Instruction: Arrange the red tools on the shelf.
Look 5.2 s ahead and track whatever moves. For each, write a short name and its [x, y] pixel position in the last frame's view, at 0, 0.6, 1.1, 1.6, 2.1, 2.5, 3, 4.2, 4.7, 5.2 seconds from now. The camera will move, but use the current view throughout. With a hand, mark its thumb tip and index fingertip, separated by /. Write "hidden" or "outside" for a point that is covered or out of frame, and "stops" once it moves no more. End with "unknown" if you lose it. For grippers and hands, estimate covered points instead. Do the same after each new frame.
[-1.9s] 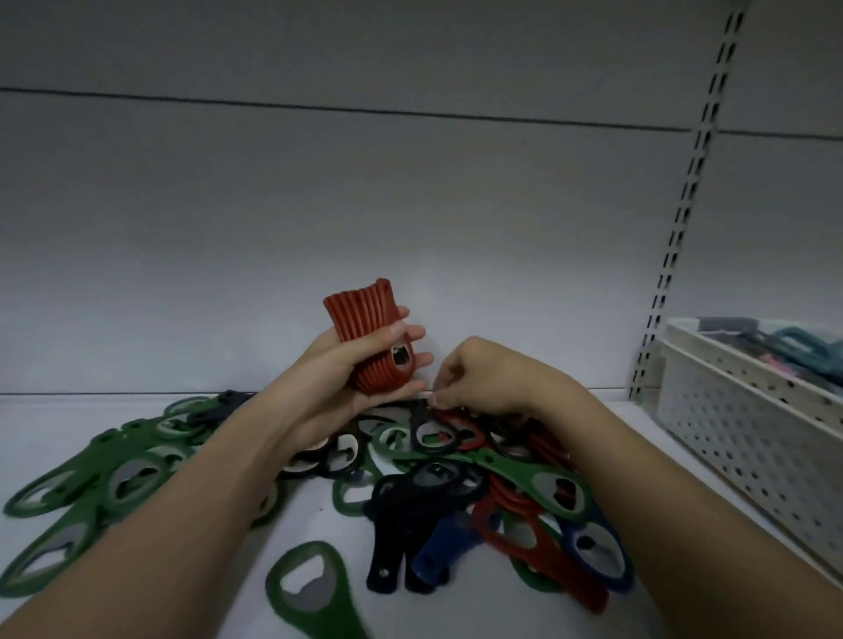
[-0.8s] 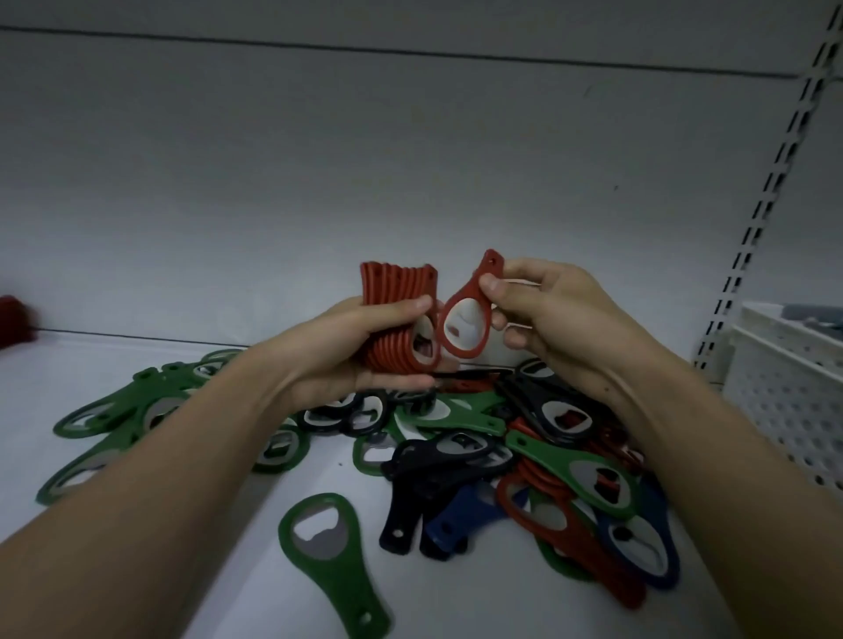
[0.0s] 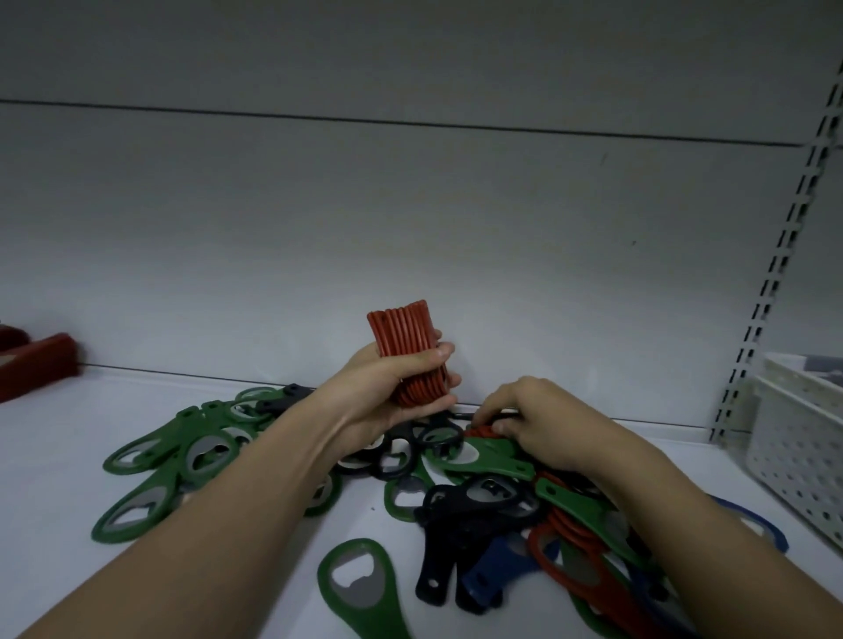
stack of red bottle openers: [410, 353] [421, 350] [460, 375] [465, 373] [473, 380] [488, 367] [489, 372] [80, 381] stops
red bottle opener: [485, 431] [496, 374] [494, 376] hidden hidden hidden hidden hidden hidden hidden
left hand: [453, 356]/[449, 340] [458, 350]/[459, 330] [497, 385]/[512, 358] [501, 401]/[507, 383] [497, 424]/[503, 397] [510, 425]/[508, 373] [506, 429]/[511, 393] [76, 409]/[62, 392] unknown
right hand: [490, 423]/[466, 423] [508, 332]/[494, 319] [496, 327]/[483, 311] [479, 337]/[476, 315] [450, 369]/[449, 314] [457, 343]/[459, 316] [484, 360]/[469, 327] outside outside outside

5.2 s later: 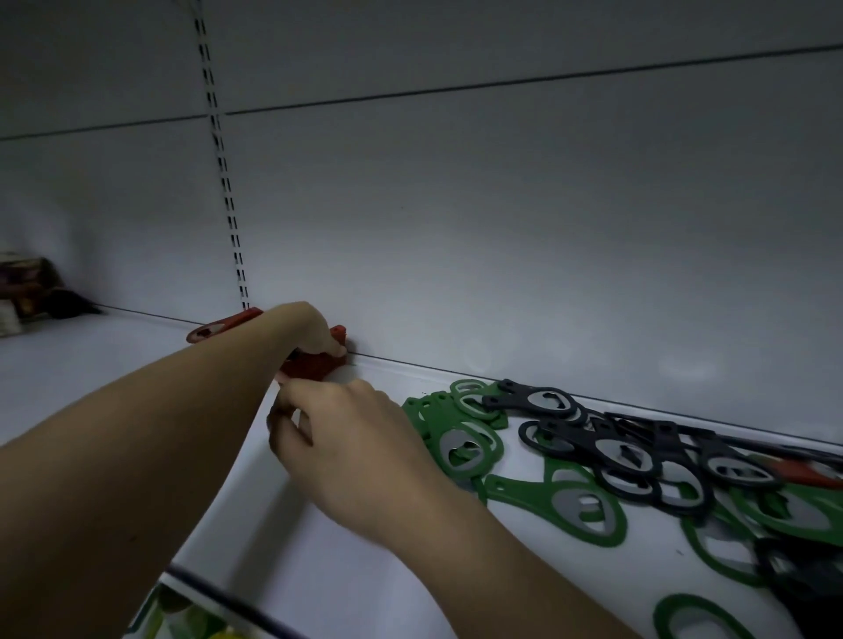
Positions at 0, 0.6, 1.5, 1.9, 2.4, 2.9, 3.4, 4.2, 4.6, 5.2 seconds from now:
bunch of red bottle openers: hidden hidden hidden hidden outside outside outside [842, 381] [817, 349] [735, 347]
red bottle opener: hidden hidden hidden hidden hidden hidden hidden hidden outside [808, 470]
green bottle opener: [705, 619] [705, 619] [667, 577] hidden hidden hidden hidden hidden hidden hidden
blue bottle opener: outside outside [831, 610] [783, 576] [766, 582] stops
left hand: [340, 346]/[300, 344] [343, 327]/[330, 305] outside [816, 589]/[768, 484] outside outside outside outside outside/[829, 330] [773, 325]/[775, 320]
right hand: [274, 415]/[278, 430] [348, 350]/[345, 371] outside outside outside outside outside outside outside [829, 469]/[766, 446]

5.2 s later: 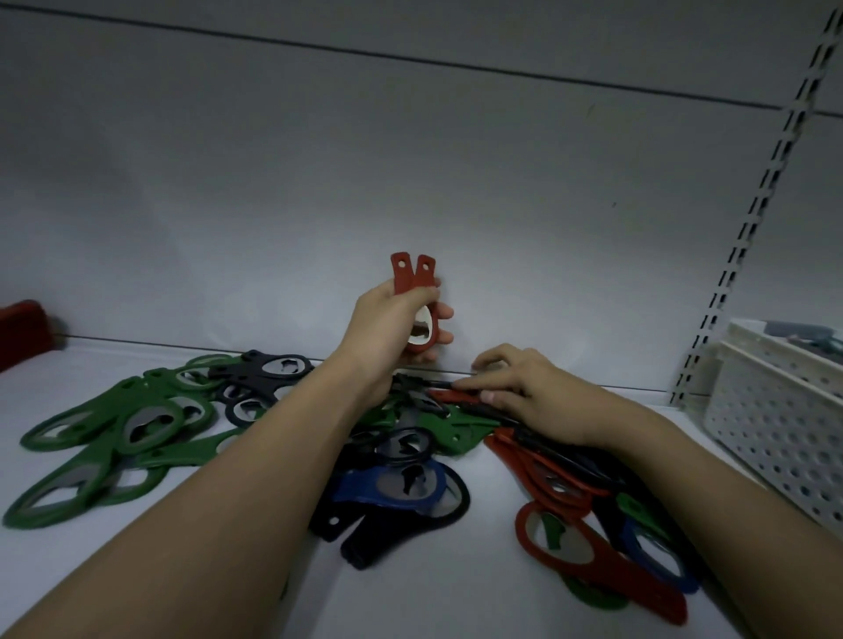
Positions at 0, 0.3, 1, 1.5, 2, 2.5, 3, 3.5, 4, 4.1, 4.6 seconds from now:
bunch of red bottle openers: [416, 306] [409, 312] [470, 335] [454, 299] [473, 318] [459, 317] [483, 338] [491, 350] [495, 338] [493, 338] [479, 328]
red bottle opener: [456, 397] [460, 401] [513, 344] hidden hidden hidden hidden hidden hidden hidden hidden
red bottle opener: hidden hidden hidden [588, 467] [588, 467] [580, 463] [541, 336] hidden hidden hidden hidden
red bottle opener: hidden hidden hidden hidden hidden hidden [617, 450] [617, 450] [617, 450] [617, 450] [634, 455]
black bottle opener: hidden hidden [560, 455] [562, 409] [559, 396] stops
black bottle opener: hidden hidden hidden [645, 449] [645, 449] [645, 449] [645, 449] [645, 449] [656, 455] [665, 451] hidden
left hand: [436, 287]/[444, 283] [421, 279]/[438, 294] [503, 315]/[509, 316] [472, 273]/[486, 274] [476, 300]/[509, 306] [487, 314]/[500, 298] [517, 307]/[534, 329] [521, 341]/[530, 329] [526, 341]/[525, 328] [524, 337]/[525, 330] [508, 319]/[510, 311]
right hand: [477, 394]/[448, 384] [463, 399]/[456, 393] [511, 307]/[513, 318] [525, 391]/[538, 394] [585, 395]/[576, 375] [517, 448]/[523, 437] [540, 297]/[544, 310] [562, 417]/[565, 407] [583, 424]/[587, 414] [603, 414]/[605, 401] [583, 439]/[593, 428]

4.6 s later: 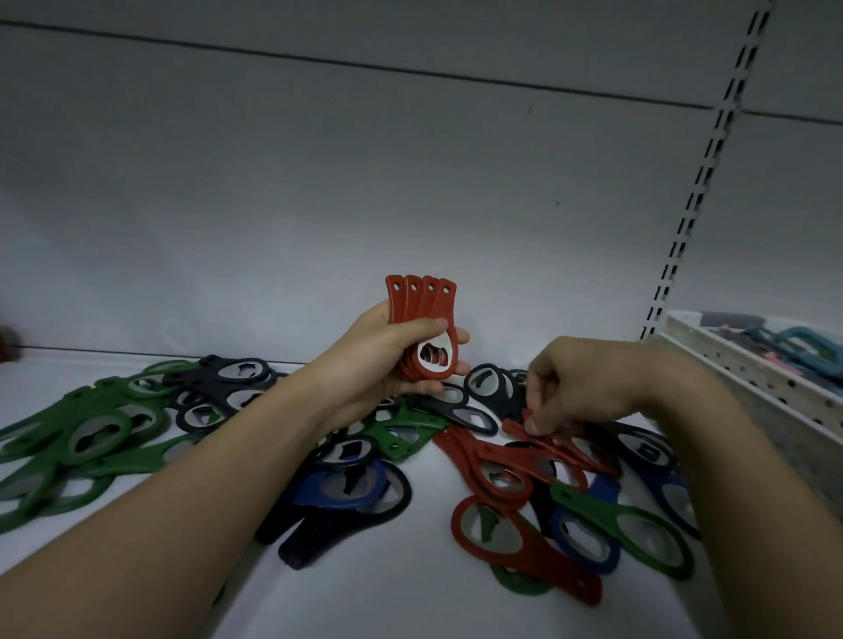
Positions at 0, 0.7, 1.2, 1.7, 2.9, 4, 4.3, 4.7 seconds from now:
bunch of red bottle openers: [424, 328] [451, 361] [439, 350] [435, 346] [413, 317] [439, 347] [426, 337] [390, 311]
red bottle opener: [569, 445] [460, 366] hidden hidden hidden hidden hidden hidden
red bottle opener: [540, 464] [540, 464] [540, 464] [540, 464] [540, 464] [457, 366] hidden hidden
left hand: [450, 318]/[455, 310] [494, 355]/[494, 338] [487, 336]/[482, 339] [481, 349]/[474, 336] [432, 285]/[451, 301] [470, 342]/[484, 338] [463, 345]/[472, 335] [430, 313]/[428, 296]
right hand: [526, 431]/[537, 420] [475, 302]/[483, 331] [501, 434]/[511, 428] [494, 390]/[508, 393] [476, 389]/[492, 400] [465, 303]/[469, 312] [475, 296]/[471, 300] [444, 447]/[470, 434]

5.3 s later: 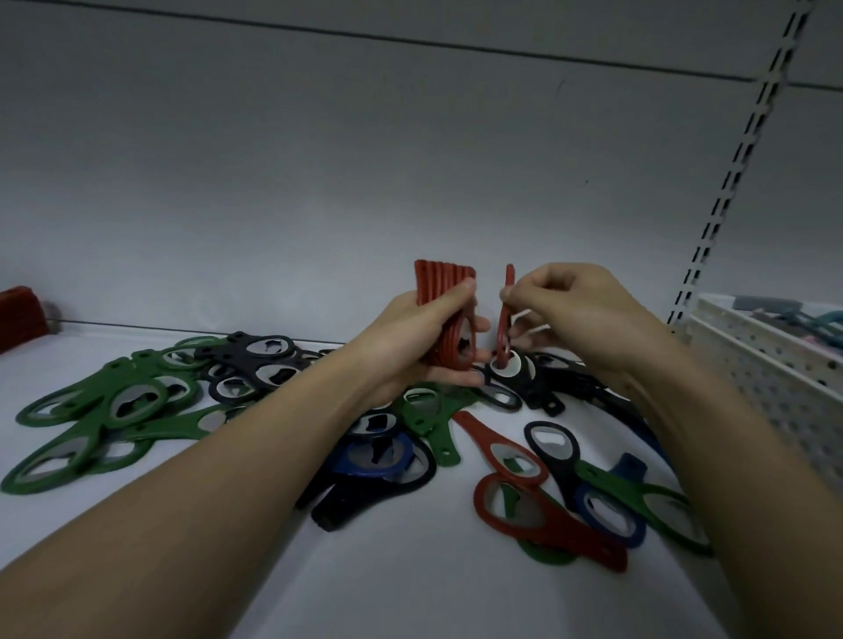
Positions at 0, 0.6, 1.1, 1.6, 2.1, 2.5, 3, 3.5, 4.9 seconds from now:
bunch of red bottle openers: [447, 314] [402, 288] [411, 289] [451, 313] [423, 292] [404, 270] [459, 304] [472, 315] [486, 282]
red bottle opener: [503, 449] [503, 449] [492, 355] hidden hidden hidden hidden hidden hidden
red bottle opener: [548, 520] [548, 520] [548, 520] [548, 520] [537, 527] [503, 255] [490, 293] hidden hidden
left hand: [475, 284]/[484, 306] [429, 256]/[439, 275] [442, 272]/[445, 278] [493, 317]/[487, 309] [463, 294]/[458, 285] [449, 273]/[445, 253] [503, 312]/[501, 283] [510, 316]/[520, 300] [493, 339]/[483, 311]
right hand: [499, 292]/[500, 304] [457, 378]/[479, 384] [495, 307]/[489, 306] [487, 291]/[498, 277] [487, 491]/[480, 472] [521, 270]/[511, 253] [493, 278]/[507, 291] [495, 282]/[481, 283] [529, 245]/[508, 244]

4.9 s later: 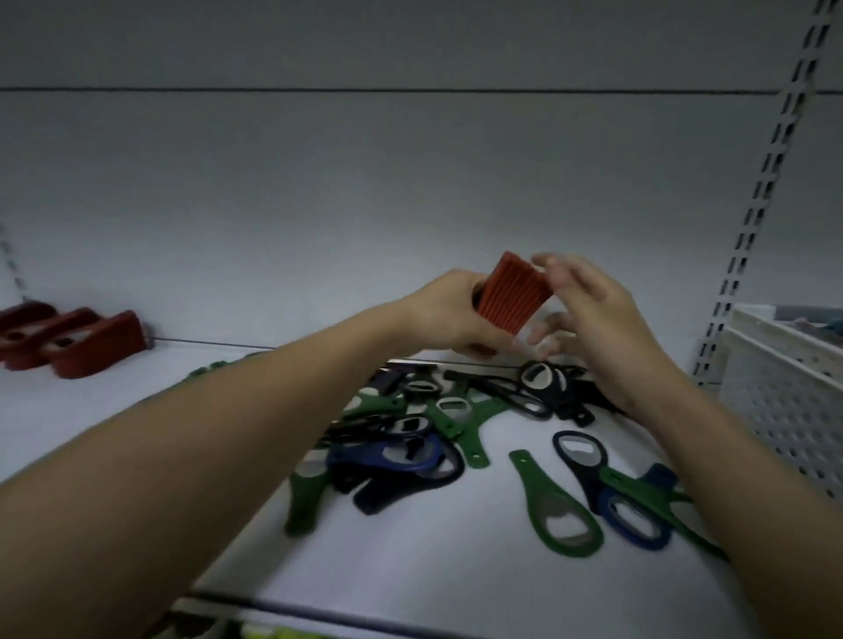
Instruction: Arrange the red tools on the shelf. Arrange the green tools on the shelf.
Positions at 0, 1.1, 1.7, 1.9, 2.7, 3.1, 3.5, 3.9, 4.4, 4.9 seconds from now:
bunch of red bottle openers: [510, 298] [155, 343] [163, 353] [153, 353] stops
green bottle opener: hidden hidden hidden hidden [226, 387] [224, 309] [221, 307] [216, 308] [232, 328] [215, 317]
green bottle opener: hidden hidden hidden hidden [317, 379] [317, 379] [313, 381] [309, 331] [227, 333] [207, 320]
left hand: [517, 351]/[507, 324] [172, 360]/[141, 333] [183, 353]/[164, 342] [204, 293]/[180, 258] [235, 386]/[237, 379] [206, 295]/[211, 283] [212, 282]/[216, 256] [215, 291]/[226, 276] [235, 290]/[273, 305] [213, 289]/[235, 291]
right hand: [547, 263]/[529, 262] [143, 412]/[159, 394] [164, 369]/[154, 359] [214, 325]/[193, 327] [358, 393]/[342, 397] [316, 356]/[324, 361] [299, 383]/[324, 377] [306, 316]/[322, 318] [244, 302]/[262, 302] [203, 392]/[223, 387]

